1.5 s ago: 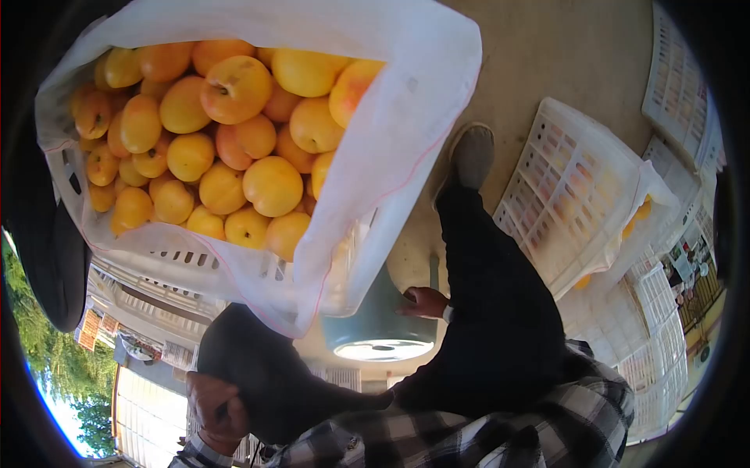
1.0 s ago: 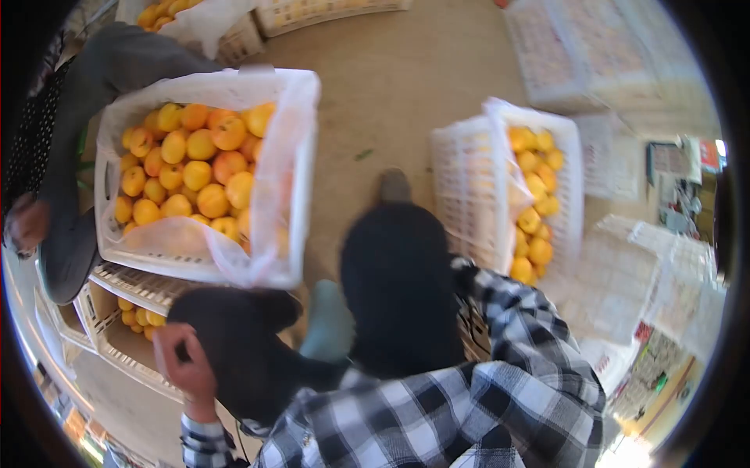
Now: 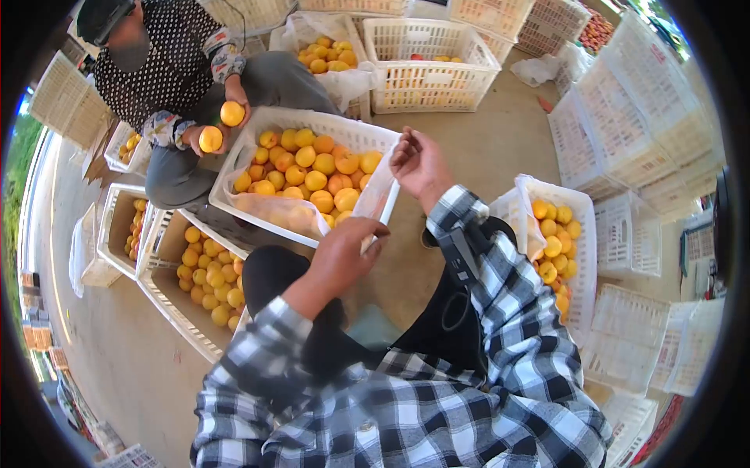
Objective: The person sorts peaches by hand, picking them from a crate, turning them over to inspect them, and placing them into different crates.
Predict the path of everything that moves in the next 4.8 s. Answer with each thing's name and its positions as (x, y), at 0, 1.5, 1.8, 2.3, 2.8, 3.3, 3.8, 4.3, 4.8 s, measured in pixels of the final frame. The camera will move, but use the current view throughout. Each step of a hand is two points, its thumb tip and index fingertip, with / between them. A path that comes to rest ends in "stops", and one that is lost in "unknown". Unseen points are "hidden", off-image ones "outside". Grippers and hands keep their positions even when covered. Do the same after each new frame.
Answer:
yellow-orange peach: hidden (381, 162) (361, 168) (380, 156) (523, 162) (578, 326) (574, 332) stops
yellow peach with orange blush: hidden hidden hidden hidden (420, 187) (451, 240) (523, 298) (562, 252) (535, 245)
left hand: (379, 241)/(382, 231) (351, 192)/(352, 175) (345, 192)/(342, 176) (333, 173)/(326, 161) (408, 179)/(429, 178) (445, 237)/(455, 226) (530, 303)/(519, 280) (567, 239)/(562, 252) (542, 244)/(532, 243)
right hand: (413, 131)/(407, 129) (398, 141)/(383, 144) (375, 144)/(367, 157) (392, 136)/(383, 144) (536, 163)/(515, 148) (574, 330)/(590, 319) (540, 325)/(559, 316) (547, 263)/(551, 264) (528, 285)/(528, 280)

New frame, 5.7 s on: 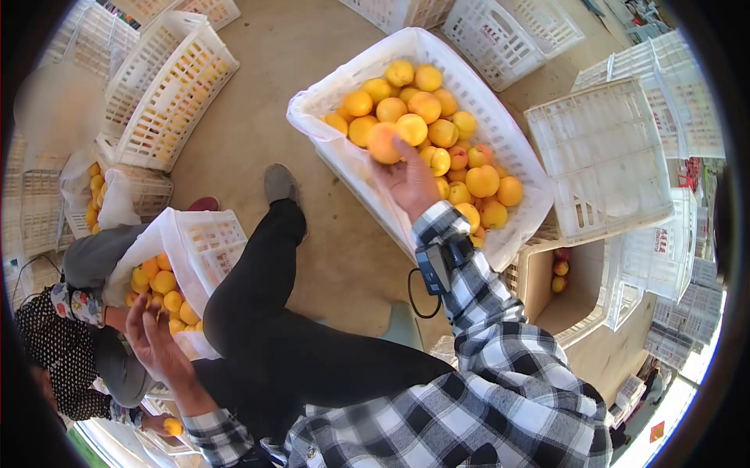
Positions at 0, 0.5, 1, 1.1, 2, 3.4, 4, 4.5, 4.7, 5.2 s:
bright yellow peach: hidden (183, 316) (200, 301) (199, 302) (149, 372) (152, 358) (162, 344) (182, 344) (189, 332) (170, 341)
pale yellow peach: hidden hidden hidden hidden hidden (147, 360) (187, 363) (217, 441) (242, 423) hidden
left hand: (148, 318)/(141, 302) (178, 330)/(179, 324) (207, 303)/(189, 295) (208, 305)/(187, 297) (136, 386)/(139, 363) (140, 374)/(144, 350) (157, 362)/(160, 337) (202, 445)/(204, 432) (233, 423)/(235, 417) (235, 415)/(232, 413)
right hand: (396, 139)/(391, 136) (367, 145)/(350, 149) (379, 165)/(377, 171) (385, 172)/(386, 170) (190, 339)/(186, 328) (157, 378)/(136, 343) (153, 376)/(140, 346) (162, 352)/(168, 338) (167, 339)/(175, 326) (149, 343)/(157, 332)

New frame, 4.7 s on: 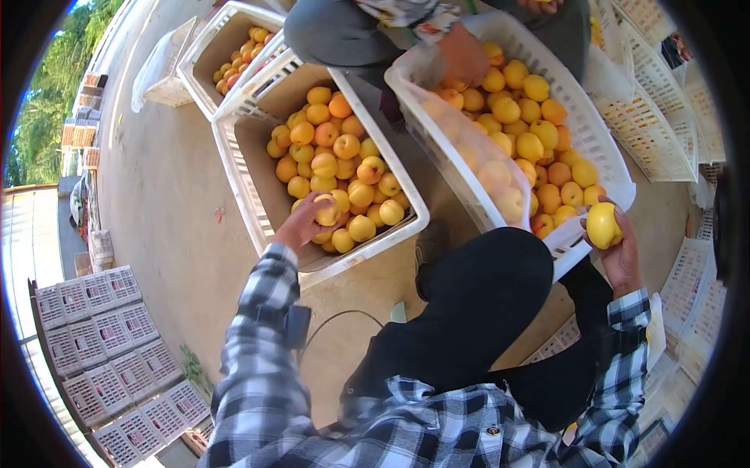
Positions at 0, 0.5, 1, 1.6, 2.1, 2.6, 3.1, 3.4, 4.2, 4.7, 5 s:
bright yellow peach: (602, 225) (617, 210) (658, 333) (614, 340) (627, 332) (627, 293) stops
yellow peach: hidden hidden hidden hidden hidden hidden hidden hidden (654, 208) (527, 148) (500, 143)
left hand: (326, 195)/(328, 192) (337, 196)/(332, 186) (663, 342)/(659, 308) (620, 343)/(624, 327) (615, 344)/(616, 335) (618, 344)/(621, 336) unknown
right hand: (619, 208)/(601, 197) (644, 202)/(621, 189) (647, 347)/(676, 322) (615, 340)/(617, 339) (633, 334)/(628, 334) (629, 293)/(627, 298) (623, 298)/(630, 300) (627, 296)/(631, 299) (622, 299)/(624, 300) (686, 235)/(685, 228) (632, 198)/(630, 184)

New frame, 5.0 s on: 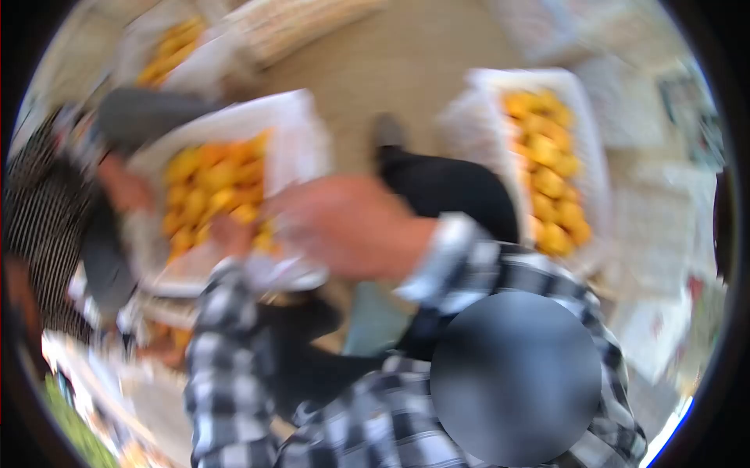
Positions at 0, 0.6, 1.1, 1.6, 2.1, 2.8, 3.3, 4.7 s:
yellow peach: (243, 216) (367, 220) (574, 263) (555, 230) (556, 229) (551, 235) (572, 249) (554, 238)
yellow-orange peach: (538, 230) (538, 230) (538, 230) (530, 230) (530, 209) (522, 205) stops
left hand: (252, 224)/(221, 215) (338, 223)/(277, 176) (539, 282)/(552, 230) (541, 239)/(522, 199) (543, 241)/(521, 201) (539, 240)/(520, 203) (559, 249)/(543, 224) (295, 250)/(334, 211)
right hand: (291, 233)/(275, 216) (426, 222)/(387, 191) (554, 270)/(557, 231) (534, 230)/(534, 217) (524, 214)/(537, 189) (525, 243)/(536, 224) (525, 259)/(529, 230) (537, 245)/(548, 223)

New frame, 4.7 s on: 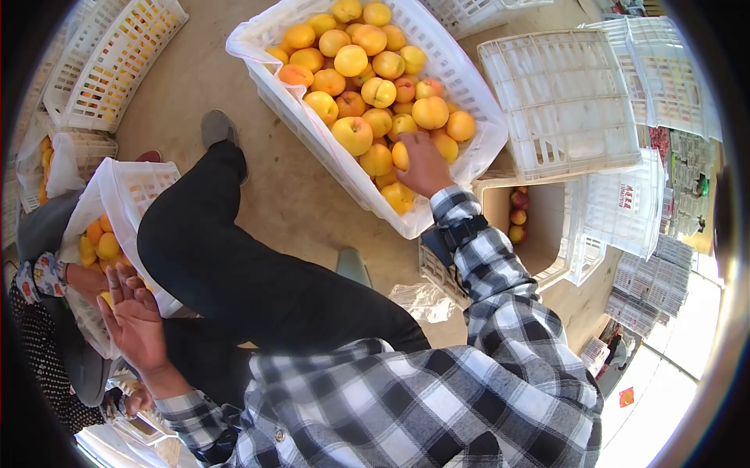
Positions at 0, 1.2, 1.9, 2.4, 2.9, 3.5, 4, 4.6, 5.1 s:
yellow peach: hidden hidden hidden (109, 310) (114, 308) (79, 299) (128, 408) (185, 382) hidden
yellow peach: hidden hidden (147, 285) (147, 285) (146, 284) (113, 313) (162, 411) hidden hidden
left hand: (100, 302)/(109, 264) (69, 303)/(72, 291) (125, 291)/(122, 286) (131, 344)/(126, 339) (125, 306)/(108, 288) (75, 307)/(87, 289) (127, 419)/(130, 396) (175, 387)/(190, 382) (110, 289)/(102, 279)
right hand: (397, 169)/(400, 137) (391, 146)/(401, 131) (361, 87)/(365, 58) (111, 272)/(103, 272) (138, 280)/(138, 279) (153, 284)/(146, 275) (149, 293)/(138, 282) (146, 291)/(141, 277) (164, 297)/(159, 295)

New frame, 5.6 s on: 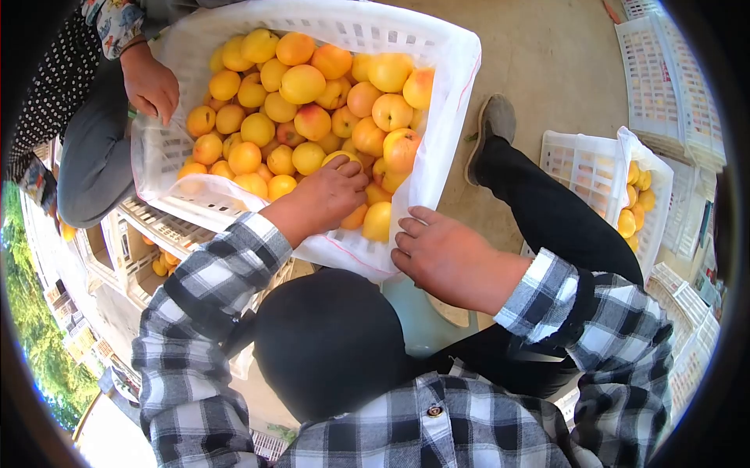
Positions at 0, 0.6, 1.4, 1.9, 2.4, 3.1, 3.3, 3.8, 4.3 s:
orange-red peach: (354, 215) (294, 237) (186, 278) (224, 327) hidden hidden hidden hidden hidden
yellow peach: (379, 221) (380, 218) (166, 221) (209, 309) hidden hidden hidden hidden hidden
left hand: (339, 214)/(359, 197) (381, 241)/(381, 198) (141, 222)/(192, 208) (207, 307)/(207, 312) (220, 200)/(208, 179) (331, 131)/(292, 121) (328, 134)/(289, 123) (312, 137)/(280, 124) (345, 201)/(348, 159)
right hand: (419, 275)/(408, 257) (417, 262)/(413, 256) (420, 277)/(407, 258) (419, 280)/(402, 247) (421, 273)/(414, 255) (415, 258)/(413, 252) stops

